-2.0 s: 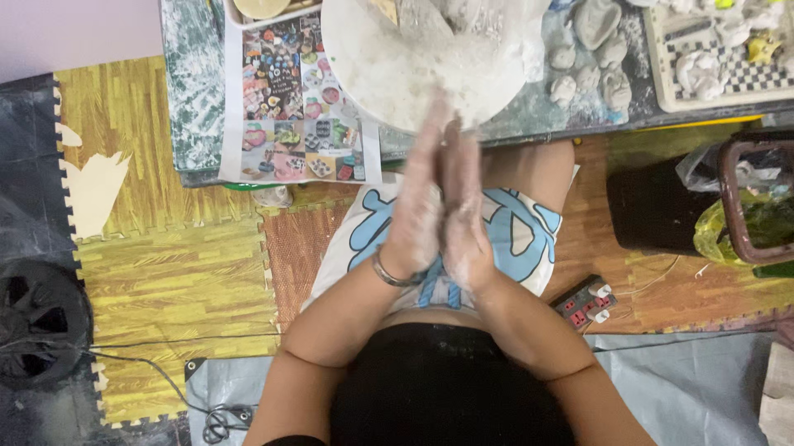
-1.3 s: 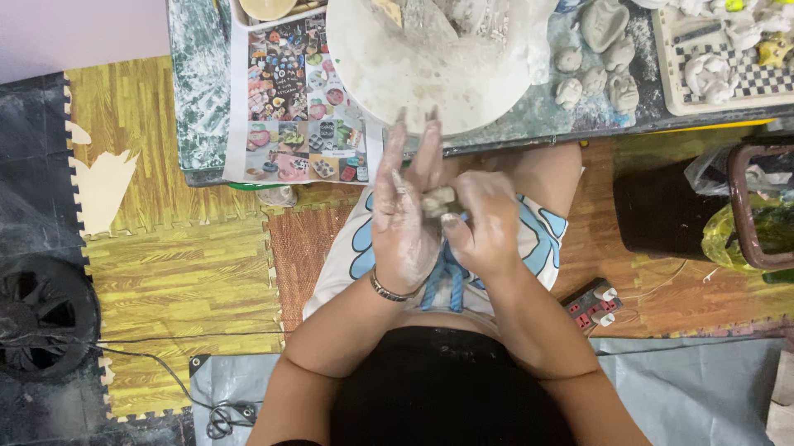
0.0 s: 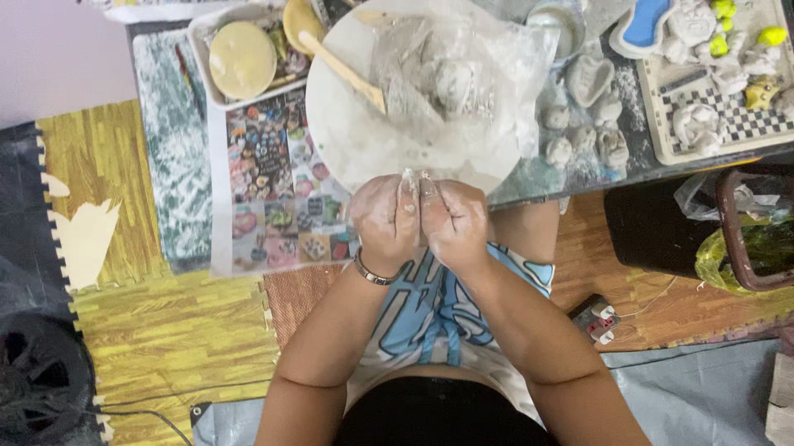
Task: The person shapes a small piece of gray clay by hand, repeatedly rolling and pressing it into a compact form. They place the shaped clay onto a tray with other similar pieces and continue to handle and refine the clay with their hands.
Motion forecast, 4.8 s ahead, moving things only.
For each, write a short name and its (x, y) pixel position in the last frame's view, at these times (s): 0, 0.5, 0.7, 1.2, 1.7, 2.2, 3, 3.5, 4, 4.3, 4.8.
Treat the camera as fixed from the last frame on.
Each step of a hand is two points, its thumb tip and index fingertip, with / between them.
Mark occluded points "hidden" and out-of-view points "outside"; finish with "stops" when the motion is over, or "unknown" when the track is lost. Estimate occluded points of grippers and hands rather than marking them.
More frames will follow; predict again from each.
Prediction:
small piece of gray clay: (418, 198) (436, 180) (438, 180) (443, 171) (415, 143) (416, 136) (425, 147) (426, 156) (422, 142) (408, 155) (411, 161)
left hand: (411, 185)/(414, 177) (432, 158)/(422, 151) (436, 155)/(424, 148) (432, 142)/(422, 143) (378, 123)/(403, 126) (416, 117)/(430, 124) (407, 126)/(424, 130) (415, 129)/(425, 136) (402, 114)/(427, 123) (393, 114)/(429, 116) (396, 120)/(424, 109)
right hand: (425, 187)/(427, 203) (439, 157)/(430, 179) (436, 150)/(421, 163) (435, 138)/(420, 155) (428, 147)/(435, 123) (418, 147)/(422, 111) outside outside unknown

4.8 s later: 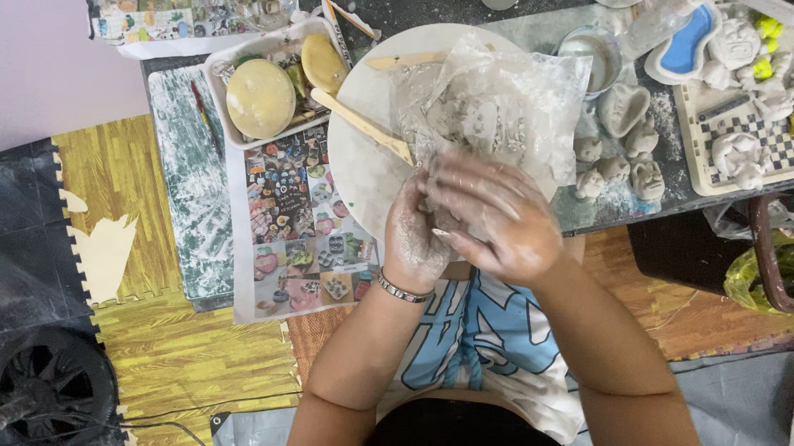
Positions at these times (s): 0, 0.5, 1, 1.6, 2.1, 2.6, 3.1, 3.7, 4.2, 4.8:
small piece of gray clay: (434, 211) hidden hidden (511, 145) (455, 192) (459, 207) (457, 209) (471, 208) (511, 180) (499, 204)
left hand: (418, 169)/(446, 159) (402, 173)/(457, 135) (405, 201)/(481, 163) (416, 211)/(421, 148) (465, 207)/(441, 157) (470, 213)/(447, 190) (463, 211)/(459, 197) (465, 223)/(472, 219) (434, 211)/(450, 219) (439, 212)/(451, 213)
right hand: (433, 230)/(431, 181) (424, 226)/(418, 171) (480, 158)/(470, 183) (554, 117)/(512, 155) (476, 178)/(462, 155) (478, 176)/(462, 181) (470, 177)/(465, 195) (488, 179)/(461, 189) (533, 133)/(504, 176) (495, 156)/(493, 171)

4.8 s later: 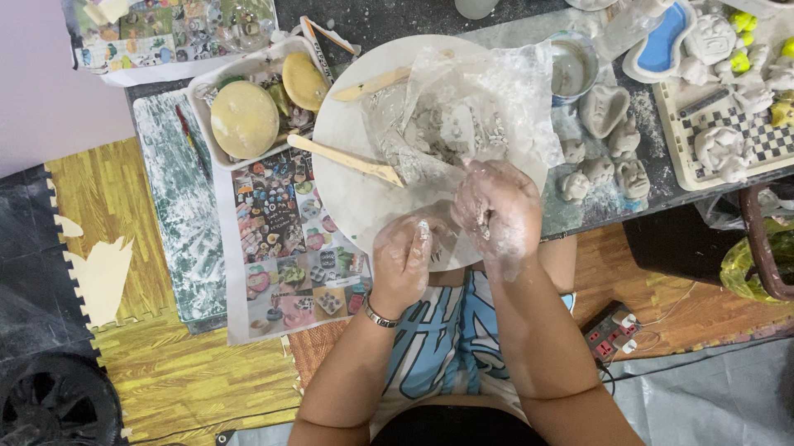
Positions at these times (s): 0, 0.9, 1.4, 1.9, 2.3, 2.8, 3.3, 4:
small piece of gray clay: (485, 216) (473, 190) (461, 189) (442, 225) (455, 231) (451, 227) (446, 225) (465, 205)
left hand: (426, 227)/(439, 227) (403, 220)/(428, 224) (413, 229)/(398, 193) (440, 236)/(443, 190) (460, 235)/(442, 211) (455, 226)/(440, 213) (402, 221)/(415, 219) (399, 216)/(405, 203)
right hand: (479, 169)/(477, 184) (466, 175)/(466, 146) (483, 152)/(462, 133) (452, 205)/(452, 211) (479, 207)/(461, 224) (465, 202)/(448, 223) (452, 210)/(453, 201) (439, 214)/(451, 195)

